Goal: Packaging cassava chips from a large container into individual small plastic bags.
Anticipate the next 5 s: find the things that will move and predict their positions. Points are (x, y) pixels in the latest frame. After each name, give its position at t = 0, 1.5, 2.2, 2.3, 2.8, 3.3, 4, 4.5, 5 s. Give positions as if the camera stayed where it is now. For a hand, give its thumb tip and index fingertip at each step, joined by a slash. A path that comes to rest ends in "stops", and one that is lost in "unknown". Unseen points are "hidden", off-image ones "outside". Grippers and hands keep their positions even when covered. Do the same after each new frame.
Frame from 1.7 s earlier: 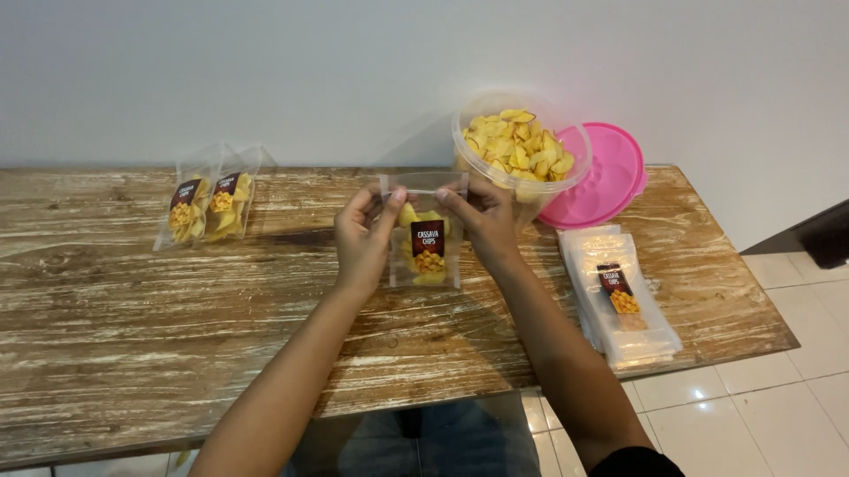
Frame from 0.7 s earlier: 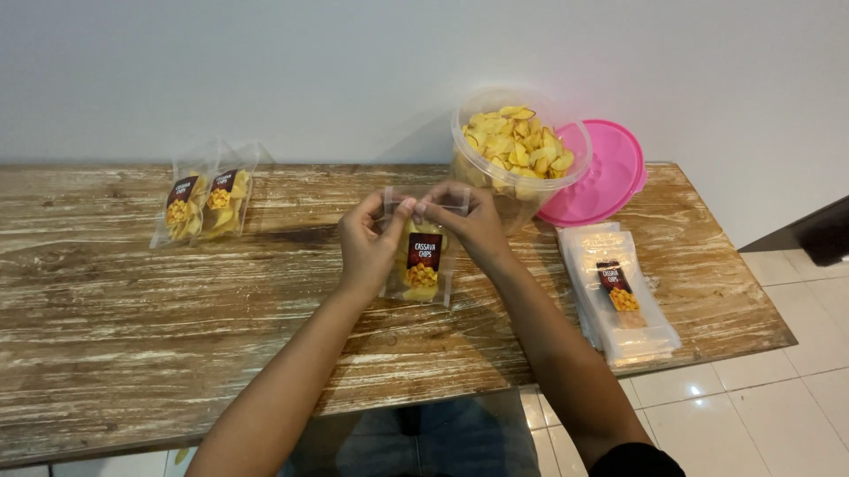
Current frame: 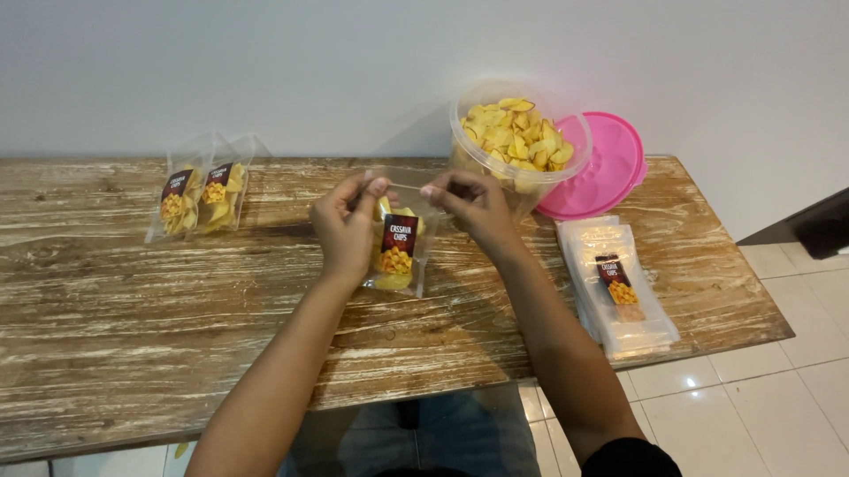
clear cassava chips pouch: (399, 235) (148, 182) (156, 190) stops
clear cassava chips pouch: (616, 284) (616, 284) (616, 284) (616, 284) (612, 294) (631, 292) (460, 186) (389, 214) (385, 226)
left hand: (381, 182)/(386, 179) (135, 178)/(145, 194) (598, 256)/(600, 246) (645, 287)/(647, 261) (623, 297)/(612, 226) (647, 269)/(650, 267) (517, 176)/(499, 203) (436, 215)/(438, 228) (443, 219)/(441, 229)
right hand: (427, 196)/(430, 196) (150, 134)/(175, 124) (630, 275)/(618, 271) (674, 289)/(673, 282) (626, 310)/(658, 284) (633, 304)/(698, 274) (501, 205)/(500, 202) (434, 229)/(435, 206) (439, 218)/(439, 204)

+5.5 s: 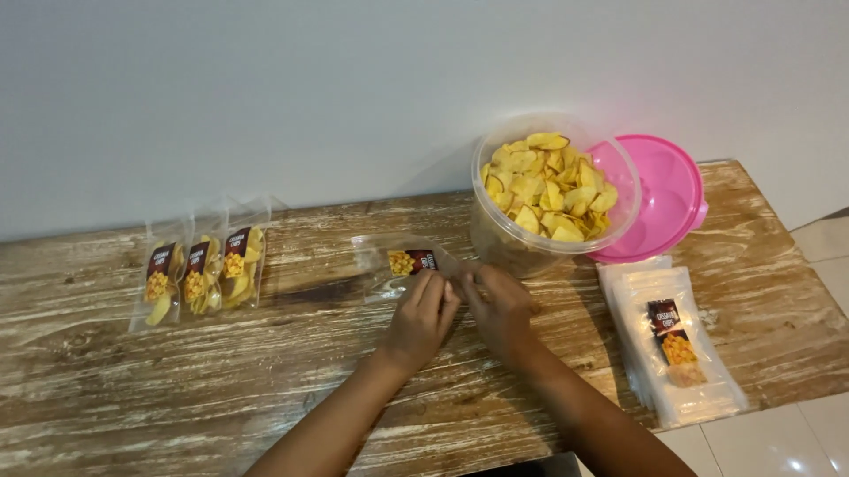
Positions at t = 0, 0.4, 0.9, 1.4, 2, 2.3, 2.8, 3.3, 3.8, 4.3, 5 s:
clear cassava chips pouch: (411, 264) (424, 253) (436, 283) (431, 307) (436, 285) (483, 205) (446, 198) (444, 199) (455, 211) (476, 207) (520, 201)
pinch of yellow cassava chips: hidden hidden hidden hidden hidden (546, 179) (576, 154) (540, 176) (538, 176) (518, 183) hidden
left hand: (450, 287)/(449, 298) (474, 306)/(467, 303) (468, 296)/(468, 252) (458, 318)/(429, 281) (464, 284)/(437, 262) (523, 251)/(486, 182) (518, 219)/(476, 147) (507, 212)/(482, 143) (531, 230)/(493, 146) (557, 220)/(486, 132) (367, 301)/(333, 243)
right hand: (458, 274)/(459, 275) (451, 284)/(453, 270) (450, 305)/(453, 283) (547, 238)/(539, 210) (531, 222)/(515, 201) (541, 202)/(536, 159) (571, 156)/(553, 128) (546, 190)/(531, 173) (534, 176)/(543, 144) (539, 170)/(535, 147) (590, 146)/(612, 108)

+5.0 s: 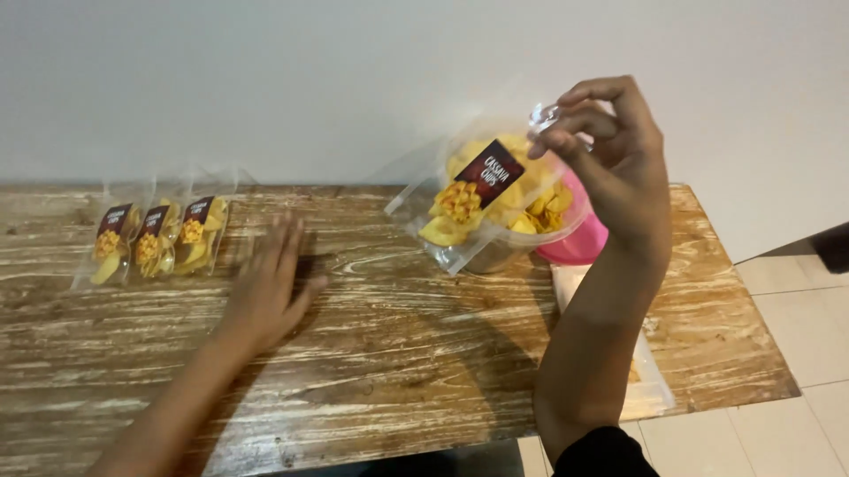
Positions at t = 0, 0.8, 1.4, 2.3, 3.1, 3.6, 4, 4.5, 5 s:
clear cassava chips pouch: (478, 186) (457, 193) (444, 233) (416, 224) (421, 293) (419, 290) (422, 291) (420, 287) (416, 283)
pinch of yellow cassava chips: hidden hidden hidden hidden hidden hidden (502, 185) (479, 176) (425, 241)
left hand: (327, 278)/(300, 219) (402, 294)/(432, 281) (421, 141)/(483, 147) (405, 161)/(478, 170) (377, 223)/(464, 252) (373, 215)/(462, 253) (375, 222)/(464, 261) (376, 229)/(457, 248) (365, 224)/(442, 241)
right hand: (544, 138)/(565, 105) (518, 149)/(532, 111) (490, 179)/(489, 145) (492, 185)/(492, 170) (499, 193)/(490, 155) (497, 196)/(492, 163) (506, 192)/(500, 165) (475, 196)/(482, 155) (440, 230)/(420, 212)

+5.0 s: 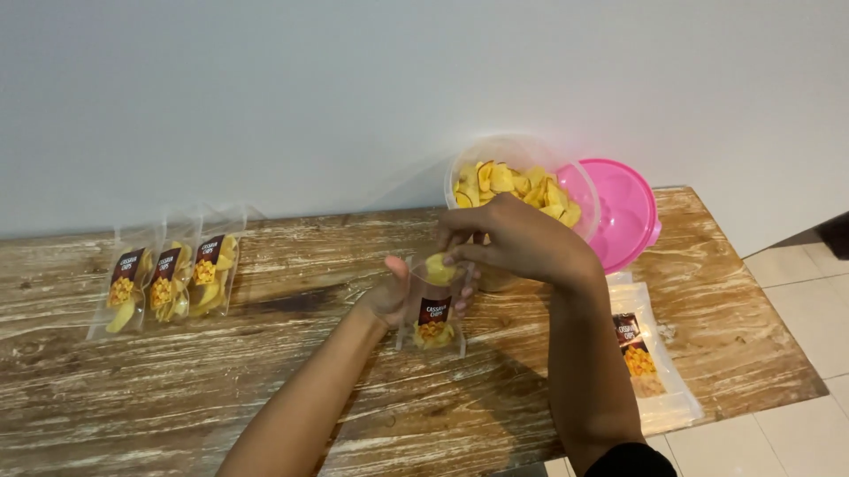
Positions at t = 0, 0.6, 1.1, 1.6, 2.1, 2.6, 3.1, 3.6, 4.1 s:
pinch of yellow cassava chips: hidden hidden hidden hidden hidden (516, 187) (486, 210) (444, 269) (434, 266)
left hand: (379, 255)/(455, 265) (382, 260)/(468, 271) (374, 270)/(475, 271) (372, 268)/(475, 266) (374, 272)/(473, 266) (372, 272)/(475, 266) (383, 280)/(475, 268) (382, 297)/(472, 280) (376, 297)/(468, 287)
right hand: (455, 256)/(433, 239) (539, 169)/(539, 153) (505, 207)/(496, 175) (493, 212)/(488, 187) (485, 216)/(482, 188) (531, 194)/(523, 168) (509, 213)/(494, 183) (449, 270)/(428, 252) (449, 266)/(425, 260)

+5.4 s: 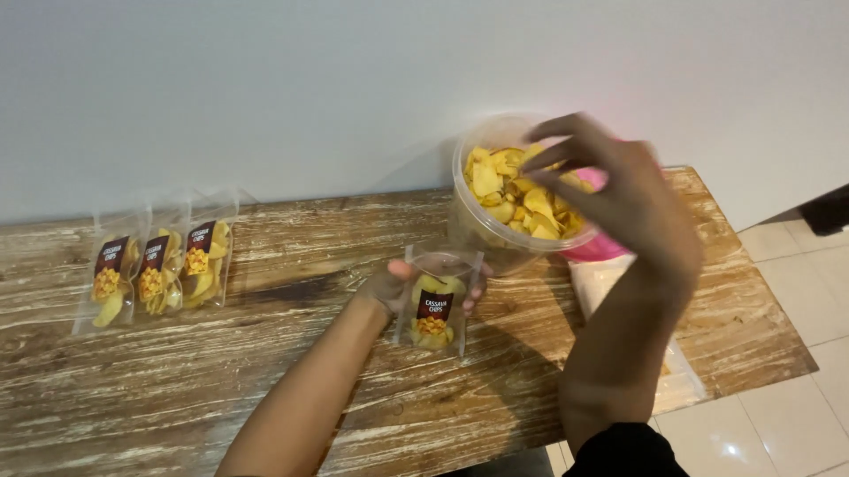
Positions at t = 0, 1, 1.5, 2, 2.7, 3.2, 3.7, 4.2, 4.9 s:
clear cassava chips pouch: (435, 305) (434, 311) (432, 314) (419, 314) (474, 285) (486, 319) (460, 338) (132, 364) (42, 258)
pinch of yellow cassava chips: hidden (437, 257) (443, 288) hidden hidden hidden hidden hidden hidden
left hand: (396, 266)/(489, 276) (386, 285)/(486, 264) (417, 294)/(485, 263) (373, 252)/(485, 257) (470, 226)/(477, 209) (456, 224)/(470, 221) (440, 238)/(456, 225) (187, 219)/(179, 233) (46, 263)/(51, 252)
right hand: (533, 182)/(527, 143) (446, 249)/(444, 241) (459, 274)/(459, 281) (451, 270)/(440, 244) (508, 216)/(526, 195) (496, 221)/(510, 239) (468, 236)/(474, 252) (291, 216)/(273, 224) (110, 207)/(109, 206)

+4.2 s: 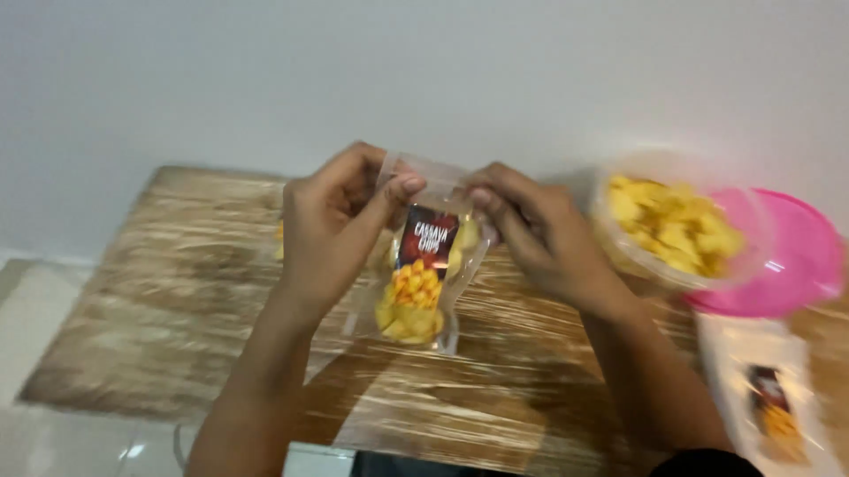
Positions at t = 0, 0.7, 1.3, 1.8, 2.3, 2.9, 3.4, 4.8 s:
clear cassava chips pouch: (422, 252) (265, 203) (261, 208) (301, 251) stops
clear cassava chips pouch: (772, 404) (772, 404) (772, 404) (772, 404) (838, 406) outside outside (565, 299)
left hand: (417, 179)/(404, 190) (250, 205)/(255, 198) (240, 200)/(242, 195) (565, 297)/(568, 277) (792, 388)/(781, 335) (791, 405)/(825, 418) (790, 408)/(833, 386) (579, 301)/(571, 304)
right hand: (479, 195)/(460, 200) (298, 174)/(296, 173) (299, 169)/(309, 151) (567, 287)/(566, 267) (804, 401)/(843, 381) (784, 406)/outside (798, 405)/outside (572, 310)/(579, 302)

